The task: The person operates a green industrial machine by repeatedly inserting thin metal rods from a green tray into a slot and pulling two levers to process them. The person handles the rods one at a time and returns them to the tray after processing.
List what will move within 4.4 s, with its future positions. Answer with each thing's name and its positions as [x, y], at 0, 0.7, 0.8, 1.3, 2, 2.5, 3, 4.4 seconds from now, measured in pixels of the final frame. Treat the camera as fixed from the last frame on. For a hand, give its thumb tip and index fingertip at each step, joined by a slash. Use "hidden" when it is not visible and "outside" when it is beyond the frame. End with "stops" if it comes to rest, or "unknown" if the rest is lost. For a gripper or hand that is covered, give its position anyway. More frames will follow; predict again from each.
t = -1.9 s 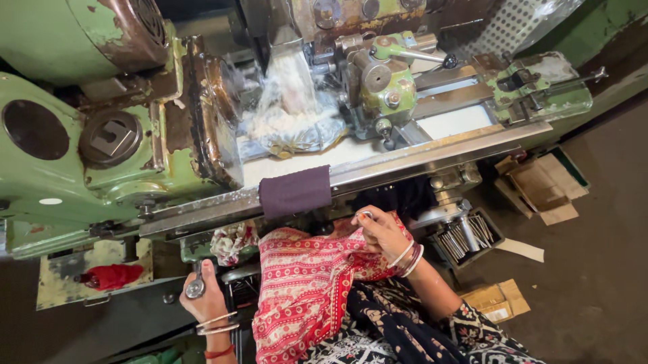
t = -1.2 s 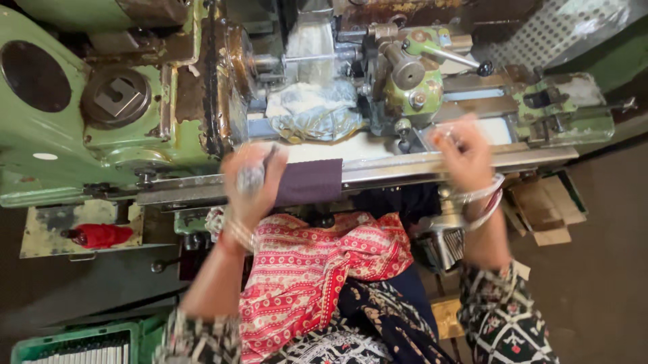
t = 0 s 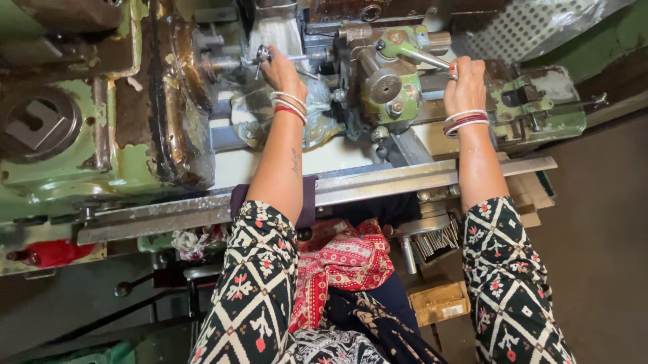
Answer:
small metal wrench key: hidden hidden hidden [454, 73] hidden hidden [529, 97] [181, 291]
metal ring clamp with pin: [263, 55] [263, 53] [263, 53] [263, 52] [252, 64] [248, 62] [245, 63] hidden
metal ring clamp with pin: [246, 62] [246, 62] [246, 62] [246, 62] hidden hidden hidden [168, 305]
thin steel rod: [301, 58] [301, 58] [301, 58] [301, 58] [285, 82] [283, 76] [283, 76] [141, 353]
thin steel rod: [298, 72] [296, 69] [297, 69] [298, 69] [284, 70] [280, 60] [278, 60] hidden
left hand: [264, 39]/[271, 46] [264, 39]/[275, 46] [264, 39]/[275, 46] [267, 37]/[278, 43] [251, 41]/[262, 49] [243, 36]/[256, 38] [245, 36]/[254, 39] [167, 306]/[150, 310]
right hand: [456, 73]/[454, 63] [459, 70]/[456, 59] [458, 70]/[456, 59] [461, 69]/[457, 59] [459, 58]/[458, 55] [455, 71]/[456, 64] [529, 98]/[534, 69] [186, 283]/[189, 287]

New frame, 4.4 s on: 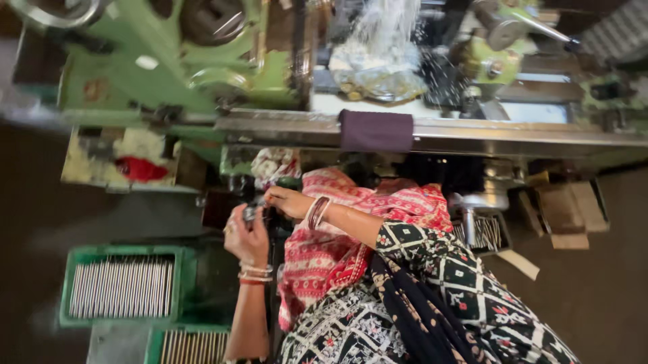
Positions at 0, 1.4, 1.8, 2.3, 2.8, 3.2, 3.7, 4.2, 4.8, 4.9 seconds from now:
small metal wrench key: [263, 203] [306, 195] [308, 194] [305, 196] [304, 198] [302, 200] [302, 199] [310, 190] hidden hidden
metal ring clamp with pin: [250, 212] [302, 193] [305, 192] [303, 195] [302, 199] [300, 202] [301, 200] [306, 189] hidden hidden
thin steel rod: [249, 223] [247, 260] [242, 266] [241, 266] [241, 266] [241, 266] hidden hidden hidden hidden
left hand: [258, 206]/[245, 206] [257, 259]/[250, 246] [246, 268]/[242, 250] [258, 275]/[255, 263] [270, 280]/[265, 267] [245, 268]/[236, 251] [256, 271]/[251, 249] unknown
right hand: [269, 197]/[270, 202] [308, 187]/[309, 190] [308, 187]/[309, 190] [305, 189]/[305, 191] [305, 190]/[304, 193] [301, 192]/[301, 194] [301, 192]/[300, 192] [309, 184]/[311, 187] stops

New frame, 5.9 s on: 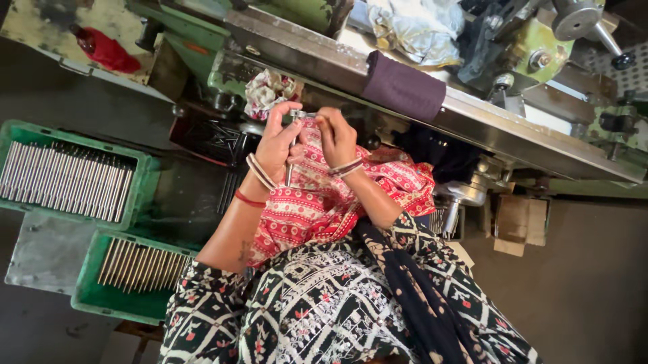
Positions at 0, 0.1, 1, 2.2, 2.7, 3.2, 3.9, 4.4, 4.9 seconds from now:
metal lever with black ball knob: [605, 40] [605, 40] [605, 40] [587, 41] [588, 41] [578, 42] [595, 33] [584, 42] [608, 32]
small metal wrench key: [312, 115] [315, 115] hidden [595, 68] [595, 70] [577, 79] [608, 61] [577, 78] [617, 112]
metal ring clamp with pin: [297, 114] [300, 115] [348, 179] outside outside outside outside outside outside
thin steel rod: [292, 152] [295, 154] [308, 137] outside outside outside outside outside outside
left hand: [301, 125]/[299, 108] [304, 121]/[303, 107] [357, 168]/[351, 159] outside outside outside outside outside outside
right hand: [322, 117]/[320, 118] [325, 115]/[323, 115] [344, 172]/[352, 185] [606, 64]/[609, 55] [606, 65]/[608, 57] [593, 70]/[595, 69] [614, 52]/[612, 54] [585, 78]/[589, 72] [628, 110]/outside

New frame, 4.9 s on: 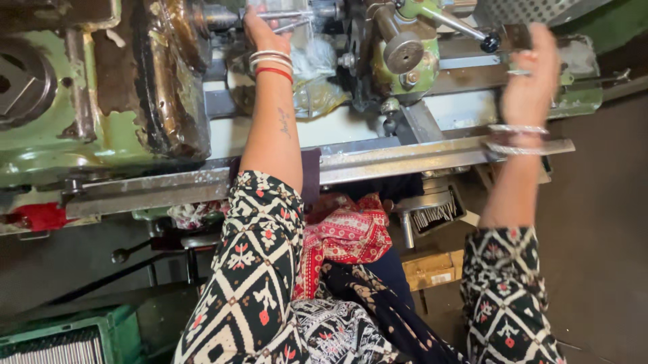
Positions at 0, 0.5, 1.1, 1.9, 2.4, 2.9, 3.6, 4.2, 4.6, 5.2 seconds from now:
small metal wrench key: [518, 73] hidden hidden hidden [239, 221] [240, 215] [235, 222] [235, 223] [234, 224] hidden
metal ring clamp with pin: hidden hidden [104, 246] [185, 251] [224, 227] [225, 223] [220, 231] [221, 227] [221, 225] [212, 224]
metal ring clamp with pin: [243, 17] [248, 4] stops
thin steel rod: [289, 26] [216, 116] [120, 235] [175, 284] [198, 306] stops
thin steel rod: [280, 14] [297, 2] stops
thin steel rod: hidden hidden hidden hidden hidden hidden hidden outside [205, 255] [226, 257]
left hand: outside [328, 26]/[319, 18] [111, 231]/[97, 236] [187, 254]/[174, 253] [194, 302]/[186, 294] outside outside outside [208, 255]/[193, 240] [220, 237]/[208, 219]
right hand: [528, 67]/[541, 31] [445, 149]/[468, 124] [325, 218]/[321, 213] [214, 238]/[212, 240] [239, 212]/[240, 215] [237, 211]/[240, 210] [229, 216]/[233, 215] [241, 214]/[246, 218] [235, 218]/[242, 227] [233, 214]/[235, 222]

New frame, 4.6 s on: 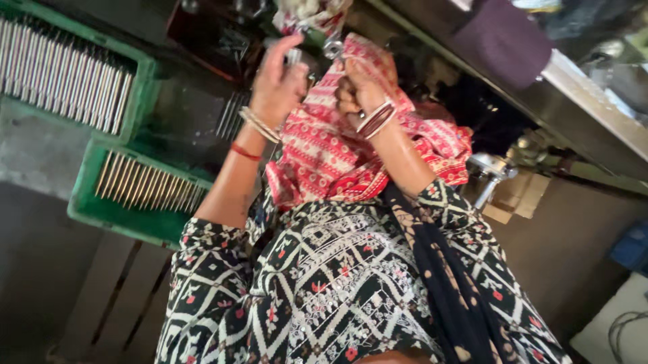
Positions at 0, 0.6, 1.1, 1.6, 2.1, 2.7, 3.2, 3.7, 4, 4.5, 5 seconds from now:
small metal wrench key: [341, 59] hidden hidden hidden hidden hidden outside outside stops
metal ring clamp with pin: [333, 49] [341, 39] [342, 74] [332, 86] [321, 130] [478, 100] outside outside outside outside outside
thin steel rod: [291, 69] [325, 84] [309, 67] [287, 45] [292, 85] [478, 79] outside outside outside outside outside
left hand: [294, 71]/[289, 42] [339, 58]/[335, 29] [355, 81]/[345, 47] [349, 72]/[329, 76] [346, 120]/[329, 115] [497, 85]/[466, 68] outside outside outside outside outside
right hand: [348, 53]/[347, 67] [359, 45]/[350, 56] [351, 63]/[347, 83] [337, 75]/[333, 108] [323, 105]/[329, 140] [501, 108]/[490, 107] outside outside outside outside outside

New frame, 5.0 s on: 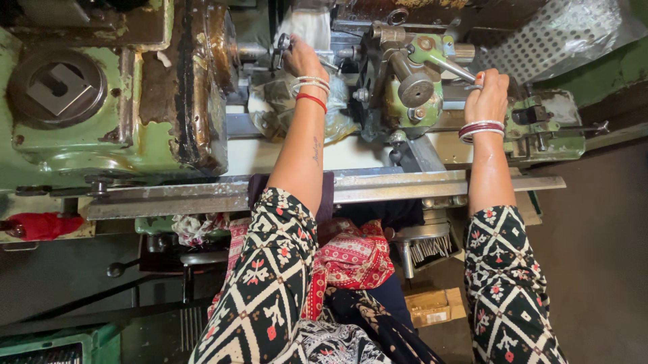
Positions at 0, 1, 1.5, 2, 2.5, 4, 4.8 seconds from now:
small metal wrench key: [473, 87] [478, 79] [467, 91] [565, 125] hidden hidden [234, 256]
metal ring clamp with pin: [283, 43] [278, 54] [272, 51] [270, 52] [271, 50] hidden hidden
metal ring clamp with pin: hidden hidden hidden hidden hidden [181, 275] [215, 266]
thin steel rod: [320, 53] [317, 74] [313, 68] [311, 69] hidden hidden outside
thin steel rod: [318, 61] [310, 64] [304, 54] [301, 55] [302, 52] hidden hidden
left hand: [283, 24]/[285, 42] [279, 33]/[285, 41] [268, 27]/[280, 28] [273, 28]/[280, 33] [336, 66]/[310, 46] [188, 292]/[179, 285] [146, 349]/[147, 342]
right hand: [481, 78]/[482, 71] [483, 74]/[481, 70] [474, 86]/[474, 81] [565, 113]/[574, 92] [463, 188]/[463, 181] [193, 266]/[193, 264] [233, 251]/[235, 252]

